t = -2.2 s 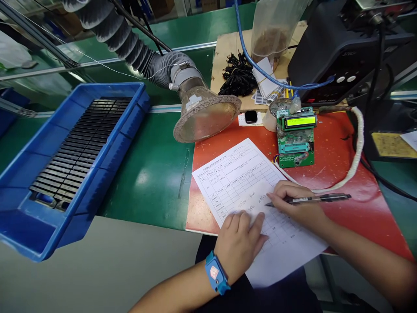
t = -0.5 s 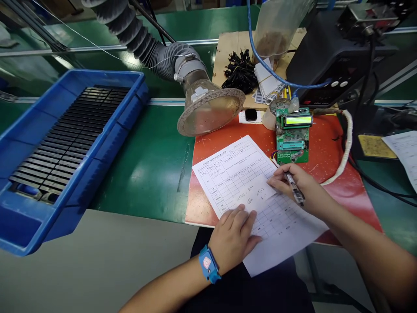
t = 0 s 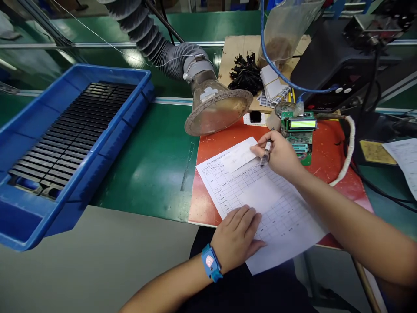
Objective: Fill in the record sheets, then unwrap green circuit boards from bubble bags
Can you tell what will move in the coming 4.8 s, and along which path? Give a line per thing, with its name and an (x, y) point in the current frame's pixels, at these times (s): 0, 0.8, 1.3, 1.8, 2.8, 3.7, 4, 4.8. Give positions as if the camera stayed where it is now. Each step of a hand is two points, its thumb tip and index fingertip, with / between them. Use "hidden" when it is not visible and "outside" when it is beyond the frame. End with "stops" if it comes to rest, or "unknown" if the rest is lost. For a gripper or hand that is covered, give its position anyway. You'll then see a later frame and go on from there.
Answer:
black ballpoint pen: (267, 152) (278, 188) (280, 187) (292, 185) (287, 188) (295, 182) stops
right hand: (255, 148)/(264, 145) (249, 186)/(259, 198) (251, 184)/(262, 196) (262, 180)/(269, 193) (258, 183)/(267, 197) (265, 176)/(273, 191) (264, 177)/(273, 192) (267, 173)/(277, 189)

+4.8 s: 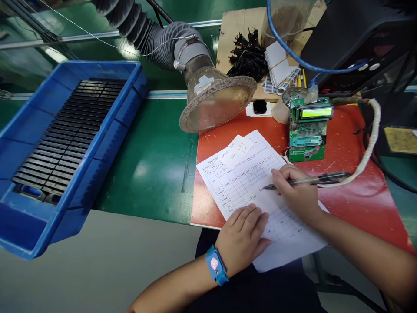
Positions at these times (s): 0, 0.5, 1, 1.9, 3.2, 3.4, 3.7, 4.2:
black ballpoint pen: (306, 181) (320, 183) (314, 185) (319, 184) (308, 201) (309, 200) stops
left hand: (273, 244)/(268, 216) (279, 248)/(271, 213) (281, 240)/(273, 207) (278, 238)/(273, 208) (273, 232)/(267, 216) (274, 233)/(270, 212) stops
right hand: (273, 171)/(284, 189) (284, 176)/(292, 191) (279, 178)/(291, 194) (284, 175)/(296, 192) (271, 197)/(281, 206) (272, 193)/(282, 204) (273, 192)/(284, 204) (273, 191)/(285, 201)

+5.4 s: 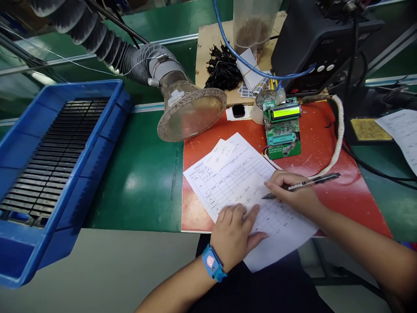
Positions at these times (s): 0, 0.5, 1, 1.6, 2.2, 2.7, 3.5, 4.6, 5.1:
black ballpoint pen: (302, 185) (301, 185) (304, 185) (308, 185) (301, 185) (290, 182) (279, 191) hidden outside
small white paper slip: (250, 194) (249, 193) (249, 193) (253, 193) (258, 182) (228, 151) stops
printed record sheet: (402, 132) (402, 132) (402, 132) (402, 132) (402, 132) (402, 132) (402, 132) (402, 132) outside
left hand: (268, 237)/(258, 206) (266, 234)/(258, 206) (266, 233)/(258, 206) (263, 233)/(255, 213) (264, 238)/(255, 217) (271, 254)/(261, 217) (267, 245)/(262, 216) (256, 229)/(263, 217) (255, 229)/(262, 216)
right hand: (266, 184)/(279, 196) (267, 183)/(280, 195) (268, 180)/(282, 192) (287, 177)/(276, 167) (269, 174)/(276, 165) (281, 170)/(259, 167) (248, 188)/(258, 199) unknown

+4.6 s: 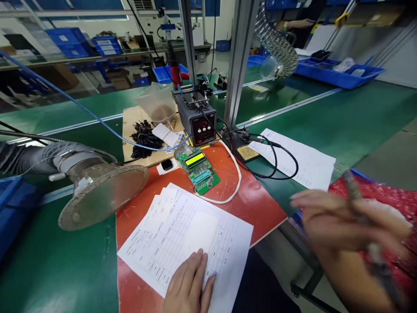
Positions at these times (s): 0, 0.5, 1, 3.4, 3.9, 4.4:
black ballpoint pen: hidden (299, 163) (255, 287) (207, 221) (223, 236) hidden
small white paper slip: (201, 231) (201, 231) hidden (196, 232) (208, 259) (207, 255)
printed record sheet: (293, 159) (313, 163) (248, 229) outside (218, 270) (221, 267)
left hand: (208, 276)/(208, 257) (207, 275)/(207, 257) (218, 295)/(204, 261) outside (177, 285)/(169, 267) (209, 277)/(174, 264)

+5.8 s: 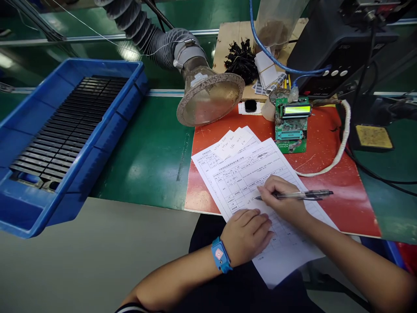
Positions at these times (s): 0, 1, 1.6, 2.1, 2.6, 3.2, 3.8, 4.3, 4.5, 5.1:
black ballpoint pen: (295, 196) (303, 191) (302, 192) (303, 192) (305, 192) (318, 193) (308, 193) (324, 193) (319, 196) (312, 196)
right hand: (259, 188)/(270, 199) (266, 185)/(273, 197) (266, 185)/(274, 197) (267, 184)/(275, 196) (269, 182)/(278, 195) (281, 182)/(284, 192) (271, 185)/(276, 195) (284, 181)/(288, 192) (280, 186)/(288, 199) (275, 187)/(282, 199)

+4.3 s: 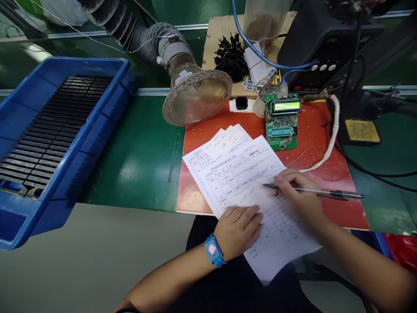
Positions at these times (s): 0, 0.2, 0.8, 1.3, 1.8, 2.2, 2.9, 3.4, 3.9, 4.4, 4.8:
black ballpoint pen: (313, 190) (308, 193) (301, 193) (302, 193) (306, 194) (306, 192) (318, 189) (290, 200) (293, 200) stops
right hand: (274, 179)/(278, 190) (271, 185)/(278, 197) (266, 185)/(273, 197) (266, 186)/(275, 198) (269, 185)/(278, 197) (270, 182)/(279, 195) (279, 179)/(286, 192) (258, 196)/(267, 206) (261, 193)/(271, 204) (262, 191)/(273, 202) (263, 191)/(277, 202)

